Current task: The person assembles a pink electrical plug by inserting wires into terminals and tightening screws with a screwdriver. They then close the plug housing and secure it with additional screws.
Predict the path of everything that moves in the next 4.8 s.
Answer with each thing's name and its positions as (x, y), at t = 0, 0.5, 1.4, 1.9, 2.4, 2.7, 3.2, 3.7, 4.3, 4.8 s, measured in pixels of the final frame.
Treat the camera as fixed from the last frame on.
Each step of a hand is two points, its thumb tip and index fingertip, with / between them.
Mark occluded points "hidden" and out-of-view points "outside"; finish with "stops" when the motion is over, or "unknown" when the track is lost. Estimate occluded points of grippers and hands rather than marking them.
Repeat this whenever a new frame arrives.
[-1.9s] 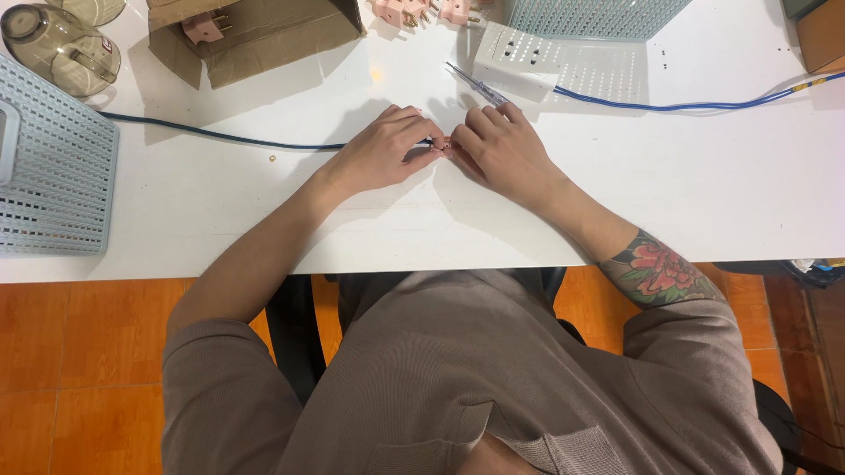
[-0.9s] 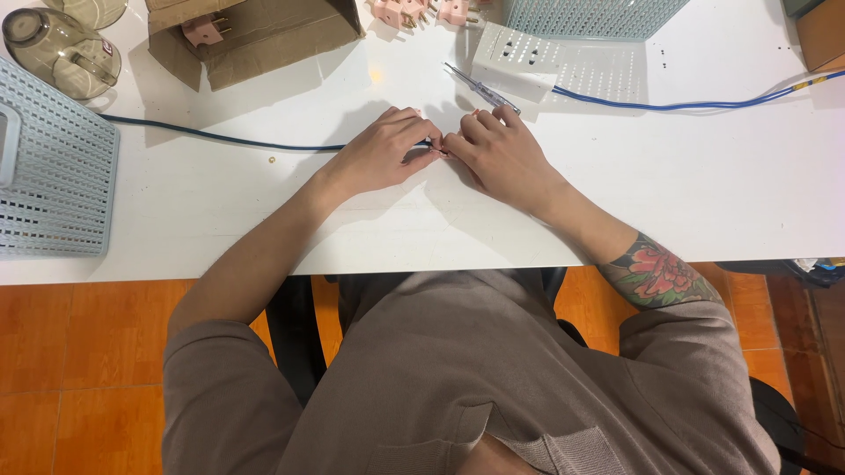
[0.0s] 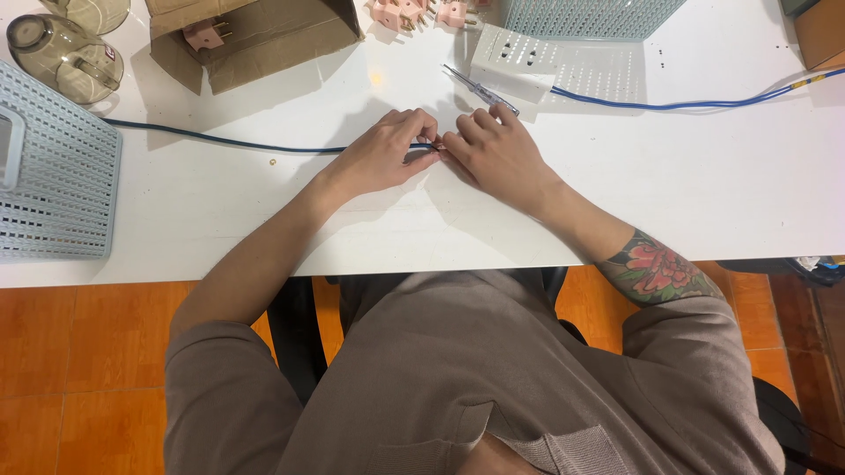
left hand: (433, 158)/(430, 140) (439, 158)/(443, 155) (437, 154)/(429, 148) (435, 156)/(434, 146) (435, 157)/(433, 147) (434, 157)/(433, 147) (434, 158)/(433, 147) (433, 158)/(432, 145) (433, 157)/(429, 137) (438, 156)/(440, 143)
right hand: (442, 154)/(459, 145) (462, 158)/(470, 151) (442, 149)/(457, 146) (446, 154)/(462, 144) (447, 150)/(464, 145) (448, 155)/(458, 147) (448, 149)/(465, 143) (448, 153)/(462, 147) (440, 162)/(451, 149) (481, 115)/(489, 97)

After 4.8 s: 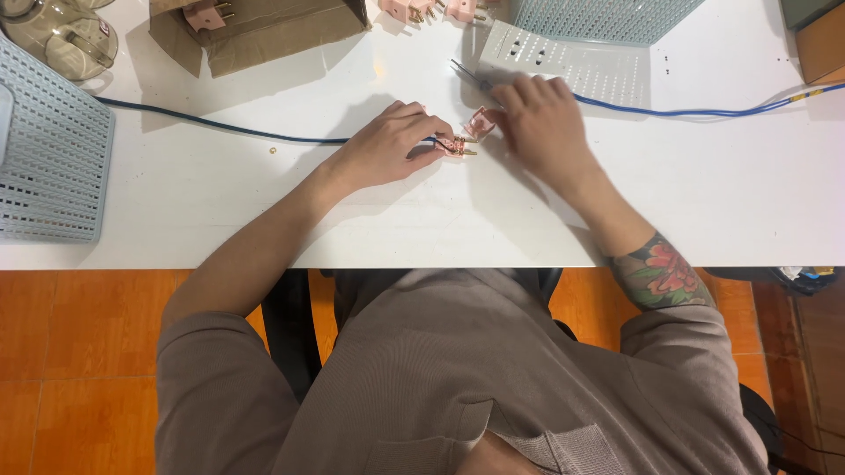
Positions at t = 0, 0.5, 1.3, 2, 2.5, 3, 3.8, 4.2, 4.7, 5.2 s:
clear-handled screwdriver: (481, 82) (490, 86) (496, 109) (484, 117) (474, 125) (474, 126) (478, 126) (501, 103) (497, 105) (489, 110)
right hand: (488, 113)/(496, 95) (515, 102)/(527, 109) (515, 100)/(499, 81) (493, 109)/(489, 95) (488, 114)/(470, 91) (471, 119)/(472, 100) (484, 124)/(480, 89) (514, 98)/(519, 63) (507, 100)/(514, 68) (496, 112)/(498, 78)

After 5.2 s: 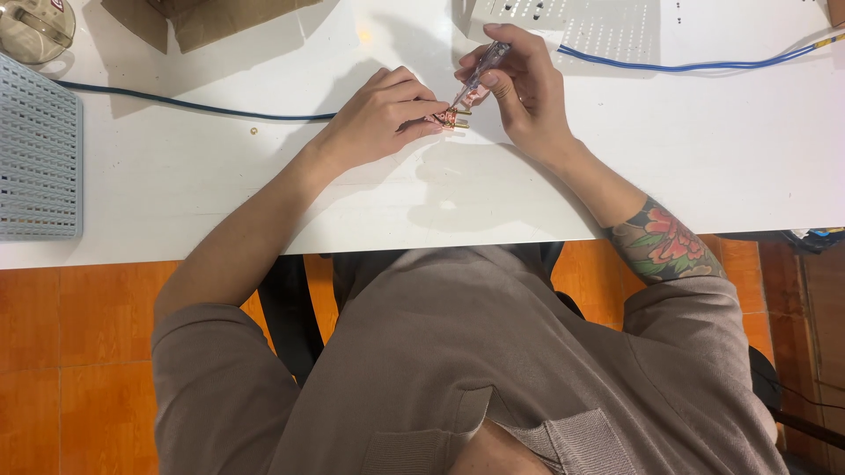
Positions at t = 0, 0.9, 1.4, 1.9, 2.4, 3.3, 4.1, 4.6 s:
clear-handled screwdriver: (479, 74) (474, 80) (497, 42) (489, 51) (490, 49) (491, 47) (488, 71) (478, 81)
small pink cable clamp: hidden hidden (411, 84) (410, 81) (436, 106) stops
left hand: (441, 127)/(447, 108) (442, 129)/(446, 108) (389, 69)/(409, 63) (413, 93)/(409, 87) (450, 124)/(452, 104) (450, 126)/(450, 113) (450, 128)/(444, 117) (449, 127)/(443, 118)
right hand: (488, 76)/(490, 36) (475, 73)/(482, 46) (501, 47)/(519, 46) (504, 68)/(501, 51) (506, 67)/(501, 46) (503, 64)/(500, 39) (492, 72)/(510, 23) (477, 85)/(490, 45)

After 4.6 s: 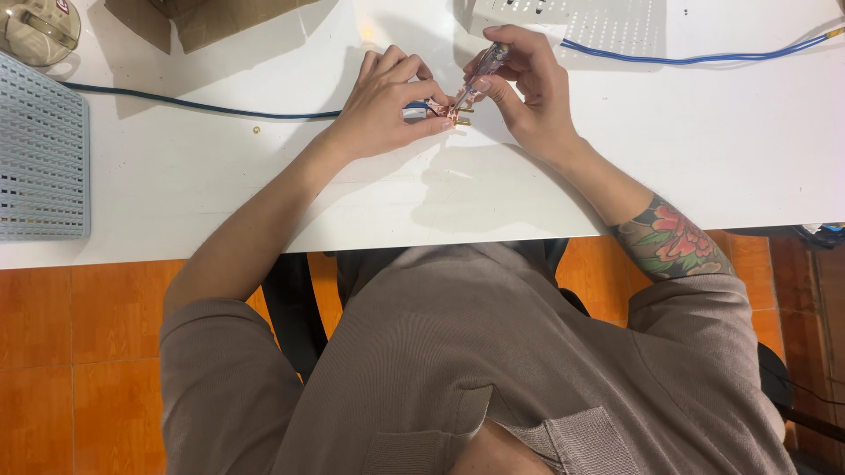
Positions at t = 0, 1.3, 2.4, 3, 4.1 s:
right hand: (479, 79)/(491, 38) (484, 64)/(460, 45) (477, 66)/(464, 36) (484, 67)/(463, 45) (468, 75)/(461, 50)

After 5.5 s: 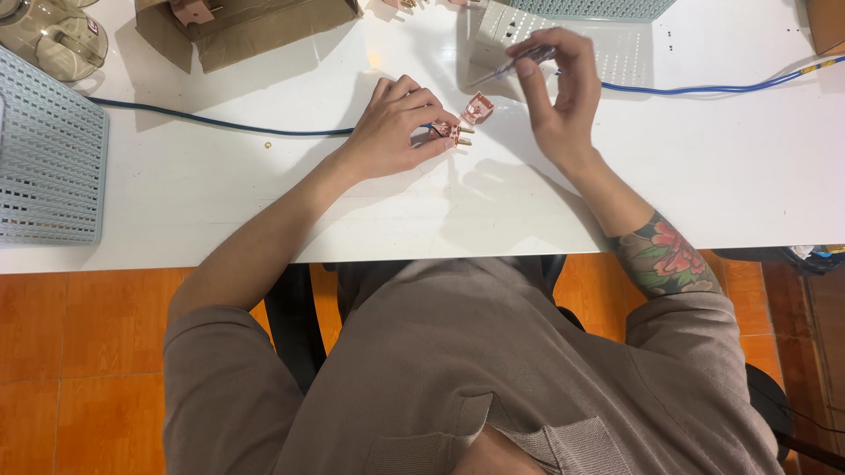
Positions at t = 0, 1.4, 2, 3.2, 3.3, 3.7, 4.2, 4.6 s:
pink plug cover: (478, 108) (478, 108) (481, 112) (489, 82) (488, 80) (489, 71) (507, 68) (485, 78)
clear-handled screwdriver: (512, 66) (482, 72) (472, 68) stops
left hand: (453, 140)/(456, 127) (443, 136)/(435, 121) (437, 114)/(437, 102) (432, 113)/(448, 101) (432, 113)/(448, 101) (432, 113)/(447, 100) (432, 112)/(448, 100) (435, 110)/(444, 93)
right hand: (524, 60)/(537, 41) (501, 87)/(484, 73) (485, 118)/(467, 105) (500, 67)/(473, 74) (503, 67)/(474, 74) (486, 75)/(472, 69) (497, 68)/(488, 69) (483, 88)/(474, 48)

